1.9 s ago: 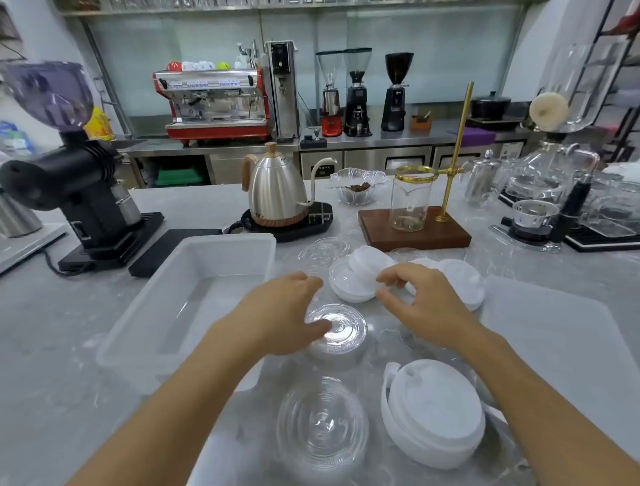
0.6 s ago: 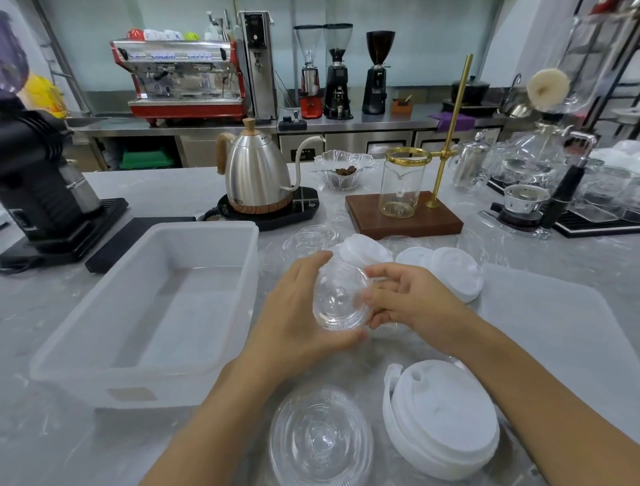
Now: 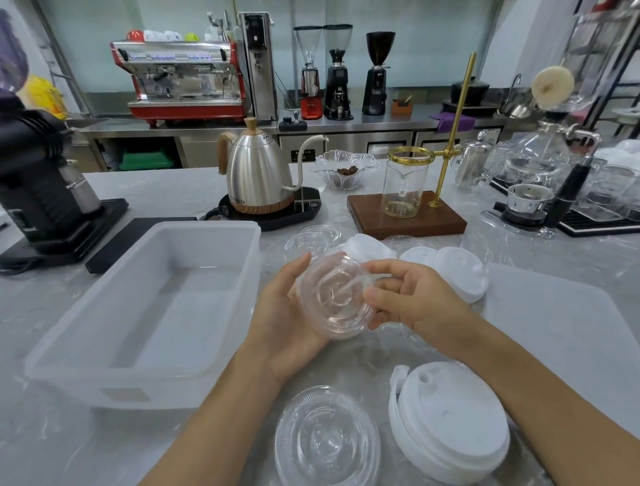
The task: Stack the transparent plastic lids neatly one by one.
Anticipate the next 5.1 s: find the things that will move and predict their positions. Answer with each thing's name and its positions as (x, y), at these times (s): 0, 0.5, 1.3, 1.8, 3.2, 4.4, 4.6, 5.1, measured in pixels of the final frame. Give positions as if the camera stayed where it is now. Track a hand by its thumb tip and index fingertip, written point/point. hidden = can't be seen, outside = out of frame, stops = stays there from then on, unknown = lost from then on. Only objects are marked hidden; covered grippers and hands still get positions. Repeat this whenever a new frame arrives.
transparent plastic lid: (336, 296) (305, 286) (311, 290) (339, 298) (326, 304) (300, 292) stops
transparent plastic lid: hidden (425, 330) (429, 322) (364, 290) (339, 303) hidden hidden hidden
left hand: (318, 257)/(352, 258) (282, 250)/(320, 248) (283, 255)/(327, 258) (329, 263)/(366, 260) (340, 276)/(354, 264) (305, 261)/(305, 262) (306, 254)/(303, 258) (298, 254)/(301, 255)
right hand: (363, 296)/(356, 274) (410, 266)/(402, 257) (418, 360)/(400, 291) (369, 330)/(370, 239) (353, 337)/(353, 254) (323, 253)/(325, 219) (305, 262)/(303, 216) (297, 259)/(293, 218)

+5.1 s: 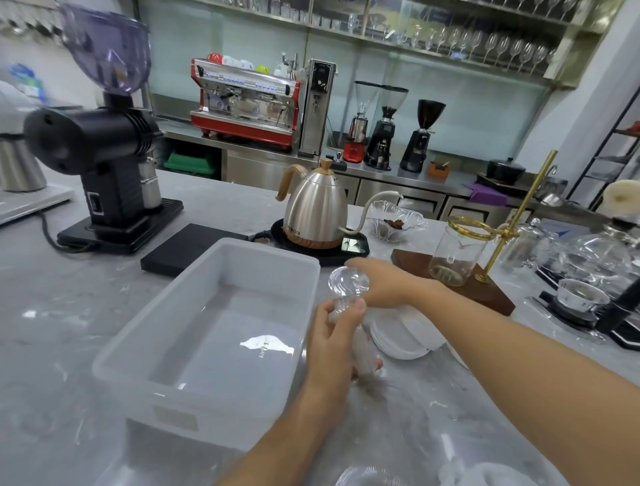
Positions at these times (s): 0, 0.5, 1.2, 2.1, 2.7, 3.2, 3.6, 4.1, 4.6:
transparent plastic lid: (357, 341) (365, 335) (359, 332) (350, 328) stops
transparent plastic lid: hidden (390, 256) (374, 319) hidden hidden hidden hidden hidden hidden
transparent plastic lid: (348, 282) (348, 282) (348, 282) (348, 282) (365, 287) (364, 303) (376, 314) (385, 312) (387, 283)
left hand: (362, 305)/(361, 305) (382, 306)/(356, 289) (386, 303)/(363, 292) (370, 308)/(361, 294) (367, 305)/(355, 294) (363, 303)/(358, 293) (374, 301)/(359, 296) (363, 303)/(357, 297) (362, 302)/(358, 295)
right hand: (346, 304)/(346, 260) (381, 285)/(387, 226) (390, 351)/(357, 278) (376, 320)/(357, 264) (364, 301)/(361, 278) (369, 323)/(358, 296) (363, 331)/(363, 302) (366, 327)/(369, 284) (366, 305)/(370, 253)

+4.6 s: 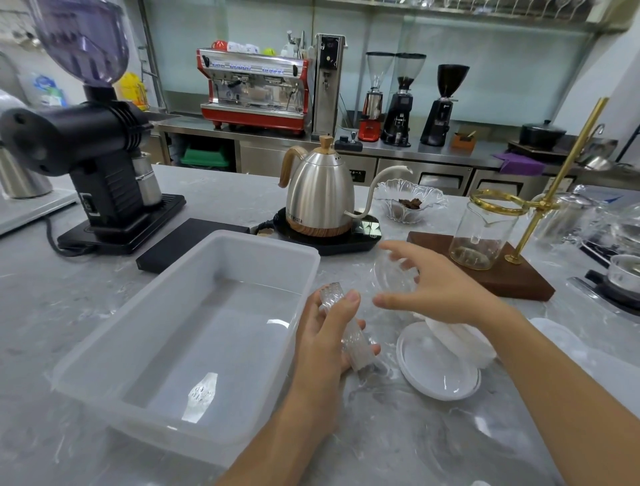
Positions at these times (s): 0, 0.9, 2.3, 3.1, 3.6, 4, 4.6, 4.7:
transparent plastic lid: (397, 273) (393, 262) (424, 359) (424, 359) (424, 359) (423, 359) (388, 314) (379, 310)
left hand: (361, 299)/(360, 290) (360, 293)/(368, 282) (350, 286)/(358, 290) (349, 283)/(359, 287) (357, 295)/(358, 295) (357, 298)/(359, 295) (359, 292)/(362, 290) (361, 292)/(364, 286)
right hand: (371, 299)/(376, 240) (383, 269)/(389, 210) (378, 287)/(363, 258) (370, 320)/(351, 301) (389, 335)/(371, 296) (418, 409)/(386, 326) (391, 357)/(356, 265) (382, 351)/(356, 259)

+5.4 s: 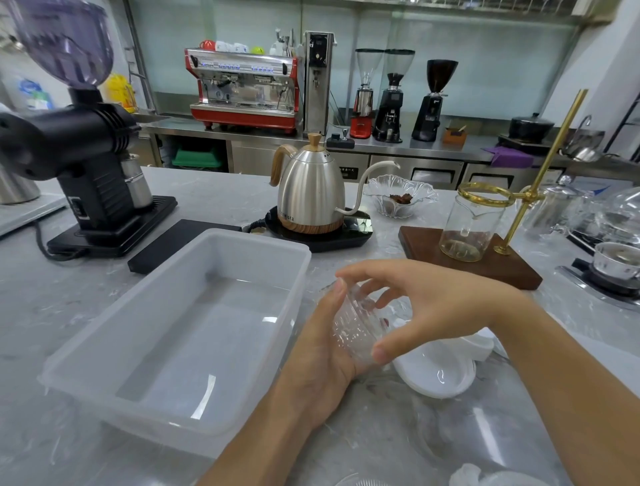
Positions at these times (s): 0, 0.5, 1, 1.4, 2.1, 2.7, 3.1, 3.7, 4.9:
transparent plastic lid: hidden hidden (472, 296) (471, 296) (440, 296) (416, 253) (363, 302) (362, 317) hidden
left hand: (352, 279)/(375, 271) (361, 295)/(375, 284) (342, 285)/(363, 281) (344, 286)/(366, 283) (343, 288)/(365, 285) (343, 287)/(364, 283) (330, 277)/(373, 285) (345, 281)/(372, 282) (349, 293)/(371, 286)
right hand: (370, 353)/(333, 271) (381, 318)/(352, 255) (474, 238)/(477, 236) (445, 288)/(481, 295) (416, 309)/(414, 268) (418, 253)/(421, 241) (371, 324)/(368, 283) (363, 346)/(342, 275) (506, 371)/(523, 305)

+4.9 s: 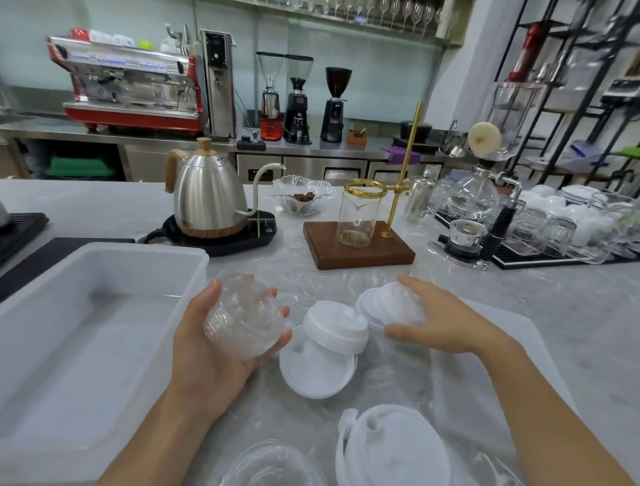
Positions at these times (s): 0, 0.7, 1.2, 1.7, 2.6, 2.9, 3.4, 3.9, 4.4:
transparent plastic lid: (243, 320) (227, 321) (231, 321) (234, 330) (220, 347) (220, 345) (239, 340) (239, 338) (227, 339)
stack of transparent lids: (270, 468) (270, 468) (270, 468) (270, 468) (274, 468) (283, 451) (299, 296) (289, 297) (275, 304)
loose pile of white lids: (393, 306) (380, 299) (376, 312) stops
left hand: (230, 285)/(262, 278) (206, 283)/(239, 284) (208, 285)/(247, 277) (205, 292)/(252, 280) (215, 308)/(239, 311) (212, 307)/(237, 312) (227, 299)/(270, 287) (236, 296)/(278, 278) (228, 295)/(270, 291)
right hand: (384, 331)/(396, 275) (382, 290)/(394, 260) (425, 262)/(402, 271) (366, 283)/(365, 279) outside outside/(193, 479) (256, 364)/(237, 280) (239, 354)/(226, 271) (216, 384)/(207, 295)

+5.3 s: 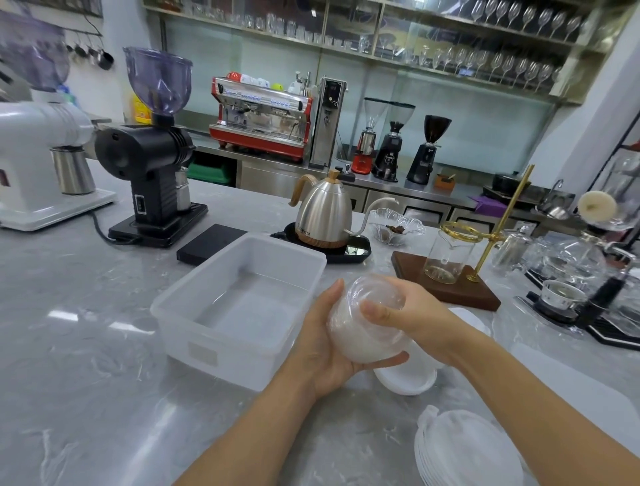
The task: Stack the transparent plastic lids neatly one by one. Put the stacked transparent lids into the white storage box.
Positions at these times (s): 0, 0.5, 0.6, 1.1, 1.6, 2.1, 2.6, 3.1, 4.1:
transparent plastic lid: (364, 323) (408, 300) (409, 287) (330, 226) (263, 234) (257, 257) (259, 275) (257, 279) (257, 271)
stack of transparent lids: (375, 309) (413, 285) (412, 272) (333, 212) (264, 220) (258, 245) (260, 264) (259, 266) (259, 258)
left hand: (357, 281)/(392, 296) (398, 265)/(398, 286) (414, 276)/(395, 286) (318, 214)/(311, 223) (255, 216)/(246, 230) (236, 255)/(231, 253) (235, 276)/(236, 272) (238, 257)/(242, 278) (242, 228)/(243, 254)
right hand: (362, 310)/(350, 289) (393, 273)/(394, 269) (399, 255)/(398, 264) (351, 209)/(346, 218) (278, 212)/(288, 229) (279, 244)/(284, 253) (277, 267)/(275, 271) (283, 272)/(279, 276) (289, 232)/(293, 234)

